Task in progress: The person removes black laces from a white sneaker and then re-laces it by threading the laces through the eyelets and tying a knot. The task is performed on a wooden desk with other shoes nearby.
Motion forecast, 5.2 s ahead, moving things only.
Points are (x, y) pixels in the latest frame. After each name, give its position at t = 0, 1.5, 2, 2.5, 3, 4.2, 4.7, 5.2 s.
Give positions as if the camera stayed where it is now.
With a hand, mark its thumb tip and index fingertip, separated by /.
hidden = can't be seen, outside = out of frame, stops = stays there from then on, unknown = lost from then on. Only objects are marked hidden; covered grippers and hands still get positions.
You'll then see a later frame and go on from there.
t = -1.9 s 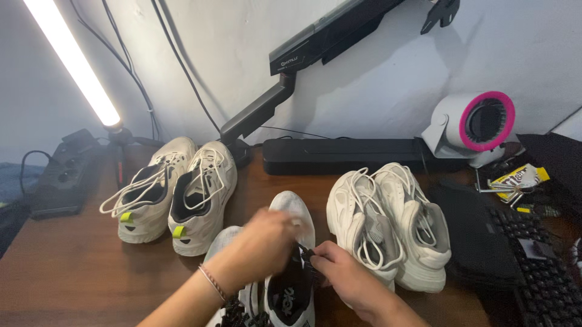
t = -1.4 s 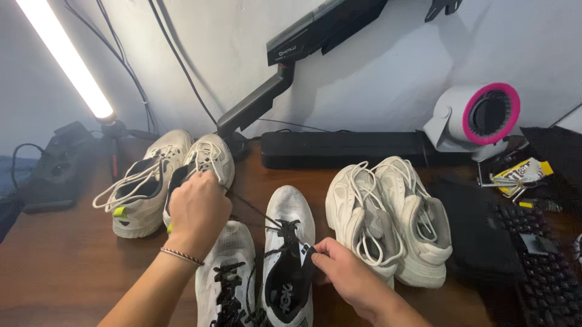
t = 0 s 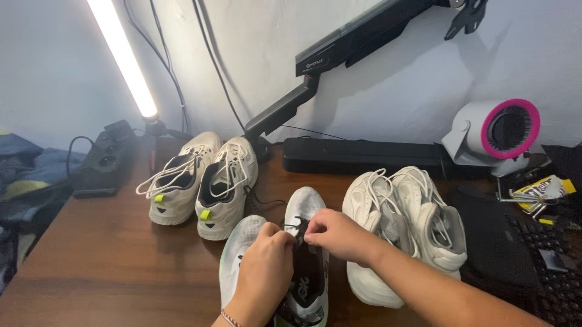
white sneaker with black lining: (306, 259) (309, 261) (316, 262) (319, 262) (318, 258) (314, 257) (315, 262) (317, 262)
black shoelace: (299, 231) (307, 230) (324, 240) (329, 240) (328, 239) (306, 229) (322, 235) (321, 231)
left hand: (289, 243)/(290, 246) (288, 249)/(290, 246) (290, 249)/(293, 248) (293, 249)/(297, 248) (293, 243)/(286, 239) (220, 168)/(242, 180) (312, 251)/(307, 250) (307, 245)/(305, 245)
right hand: (308, 239)/(311, 240) (319, 242)/(310, 252) (376, 219)/(373, 243) (392, 248)/(378, 259) (494, 240)/(478, 250) (324, 270)/(320, 245) (325, 258)/(322, 235) (329, 253)/(323, 247)

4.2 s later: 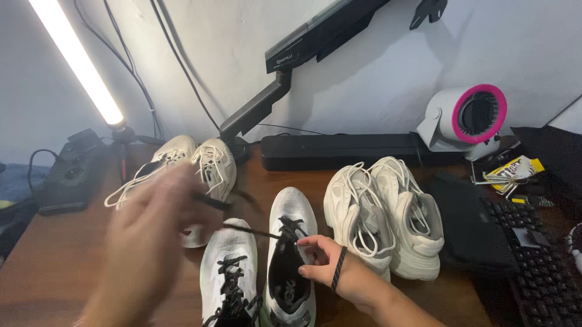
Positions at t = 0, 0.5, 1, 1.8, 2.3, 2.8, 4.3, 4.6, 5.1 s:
black shoelace: (273, 234) (298, 236) (298, 232) (306, 234) (285, 235) (284, 228) (305, 239) (291, 232) (282, 235)
left hand: (174, 179)/(202, 189) (288, 253)/(284, 253) (284, 248)/(282, 248) (294, 241)/(291, 241) (281, 207)/(282, 227) (263, 174)/(254, 193) (289, 256)/(286, 252) (264, 188)/(264, 187) (220, 206)/(215, 216)
right hand: (301, 272)/(297, 246) (302, 260)/(299, 235) (306, 254)/(301, 248) (311, 256)/(305, 241) (312, 260)/(305, 262) (319, 264)/(308, 269) (316, 266)/(302, 261) (320, 268)/(302, 256) (309, 265)/(305, 243)

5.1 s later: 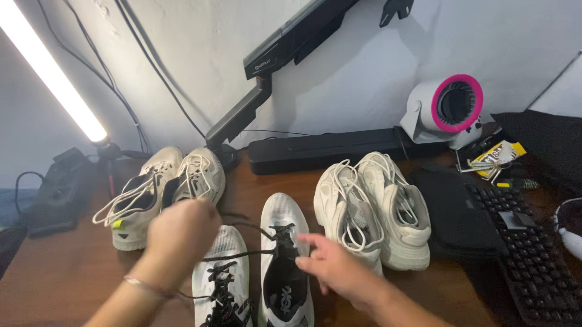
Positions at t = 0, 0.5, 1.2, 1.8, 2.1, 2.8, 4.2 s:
white sneaker with black lining: (286, 265) (285, 262) (279, 257) (277, 257) (278, 255) (280, 257) (279, 262)
black shoelace: (273, 236) (276, 235) (274, 231) (269, 226) (273, 226) (275, 224) (266, 232)
left hand: (209, 212)/(205, 222) (266, 247)/(263, 251) (254, 253)/(245, 239) (252, 253)/(255, 247) (253, 250)/(243, 230) (253, 250)/(256, 248) (264, 246)/(258, 250)
right hand: (300, 264)/(297, 242) (279, 250)/(283, 245) (291, 222)/(293, 232) (277, 226)/(277, 239) (291, 215)/(294, 229) (294, 223)/(285, 232) (274, 235)/(275, 233)

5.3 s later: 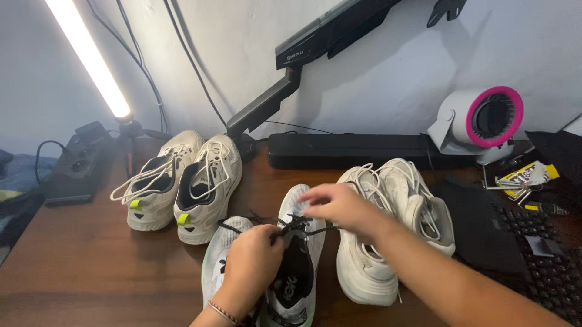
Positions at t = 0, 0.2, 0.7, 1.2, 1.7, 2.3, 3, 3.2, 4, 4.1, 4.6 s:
white sneaker with black lining: (296, 258) (297, 258) (301, 256) (302, 256) (307, 258) (303, 259) (301, 267) (301, 265) (299, 261) (296, 260) (311, 267)
black shoelace: (296, 224) (293, 224) (291, 224) (287, 223) (298, 228) (320, 232) (309, 231) (309, 232) (285, 224) (287, 226) (321, 236)
left hand: (280, 238)/(280, 232) (280, 237)/(278, 230) (285, 235)/(284, 234) (287, 230)/(280, 237) (290, 239)/(285, 236) (290, 240)/(288, 242) (294, 232)/(289, 235) (296, 230)/(292, 231) (267, 172)/(278, 180) (268, 172)/(271, 175) (293, 239)/(304, 243)
right hand: (307, 212)/(301, 200) (295, 229)/(292, 220) (293, 226)/(294, 228) (292, 227)/(292, 230) (296, 212)/(295, 218) (358, 220)/(339, 210) (320, 264)/(316, 251) (323, 266)/(315, 259) (334, 269)/(326, 257) stops

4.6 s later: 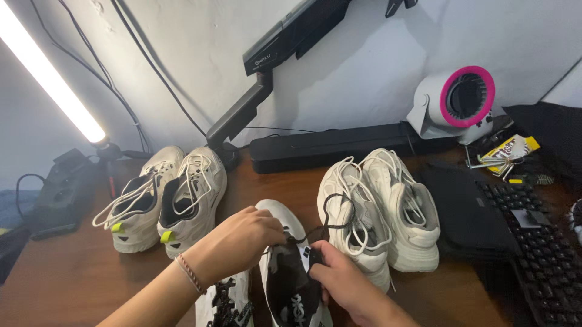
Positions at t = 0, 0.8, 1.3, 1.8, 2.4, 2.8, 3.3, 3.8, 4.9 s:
black shoelace: (296, 238) (276, 234) (293, 244) (263, 216) (269, 227) (262, 219) (263, 221) (241, 221) (271, 229)
left hand: (267, 245)/(279, 248) (208, 196)/(204, 196) (270, 247)/(270, 253) (224, 185)/(228, 181) (276, 234)/(256, 234) (259, 246)/(246, 249) (256, 243)/(253, 252) (280, 245)/(278, 242) (258, 211)/(254, 224)
right hand: (311, 270)/(302, 259) (315, 275)/(306, 263) (311, 285)/(300, 267) (313, 271)/(306, 257) (286, 240)/(280, 227) (269, 248)/(267, 236) (270, 235)/(274, 235) (288, 282)/(285, 244) (310, 272)/(296, 262)

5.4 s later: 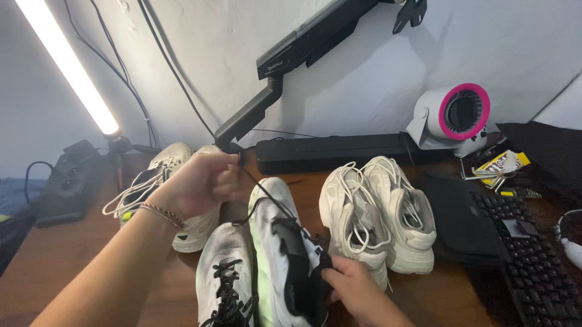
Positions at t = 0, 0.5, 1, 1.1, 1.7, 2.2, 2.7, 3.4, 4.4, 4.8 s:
white sneaker with black lining: (286, 256) (287, 263) (285, 262) (284, 261) (289, 269) stops
black shoelace: (269, 200) (263, 205) (264, 210) (261, 216) (265, 214) (259, 214) (268, 218) (290, 219) (277, 223) (267, 224)
left hand: (232, 158)/(227, 165) (204, 148)/(193, 154) (221, 169)/(222, 178) (217, 203)/(219, 203) (304, 238)/(303, 234) (289, 234)/(284, 234) (212, 158)/(205, 159) (277, 237)/(273, 239) (267, 192)/(275, 201) (251, 167)/(259, 183)
right hand: (322, 274)/(311, 275) (325, 272)/(312, 271) (307, 263)/(295, 254) (303, 256)/(293, 256) (309, 269)/(305, 253) (304, 271)/(294, 251) (318, 275)/(308, 261) (310, 277)/(307, 261) (329, 281)/(314, 262) (328, 280)/(315, 257)

